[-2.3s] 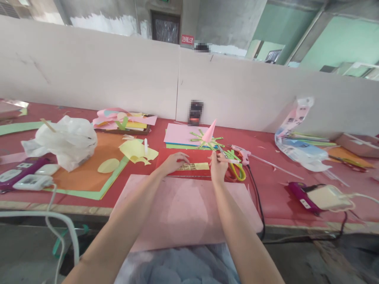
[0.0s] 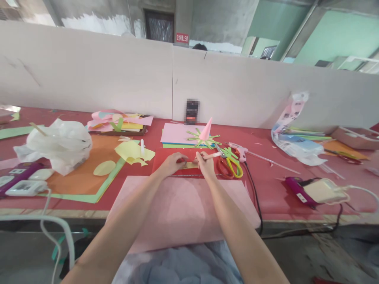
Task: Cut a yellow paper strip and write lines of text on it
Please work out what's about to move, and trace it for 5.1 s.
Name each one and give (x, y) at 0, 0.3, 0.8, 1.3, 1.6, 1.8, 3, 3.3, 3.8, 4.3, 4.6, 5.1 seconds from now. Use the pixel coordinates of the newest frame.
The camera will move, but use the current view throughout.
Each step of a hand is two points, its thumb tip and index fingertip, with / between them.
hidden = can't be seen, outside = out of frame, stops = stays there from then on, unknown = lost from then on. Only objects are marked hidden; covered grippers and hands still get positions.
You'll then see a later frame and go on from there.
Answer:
left hand: (184, 162)/(188, 160) (180, 157)/(181, 155) stops

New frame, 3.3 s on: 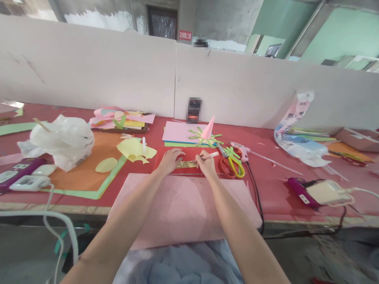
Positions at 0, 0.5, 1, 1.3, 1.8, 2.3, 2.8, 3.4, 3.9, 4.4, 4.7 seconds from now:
right hand: (196, 155)/(200, 160) (197, 155)/(201, 160) (198, 156)/(201, 160) (198, 155)/(201, 160) (198, 155)/(201, 160) (199, 155)/(201, 159) (199, 155)/(202, 160) (199, 155)/(202, 159) (200, 156)/(203, 160) (201, 155)/(204, 159) (203, 151)/(205, 156)

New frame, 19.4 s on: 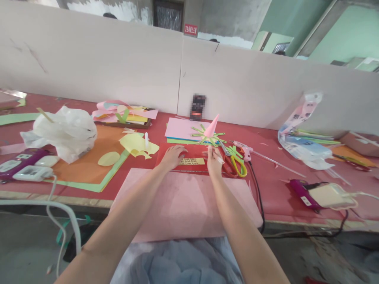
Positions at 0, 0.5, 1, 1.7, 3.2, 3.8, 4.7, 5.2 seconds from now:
left hand: (183, 155)/(188, 152) (184, 154)/(187, 154) (186, 157)/(185, 158) (188, 158)/(185, 158) (183, 146)/(187, 144) (188, 158)/(192, 152) stops
right hand: (211, 147)/(208, 149) (208, 147)/(204, 150) (208, 147)/(202, 152) (200, 151)/(205, 158) stops

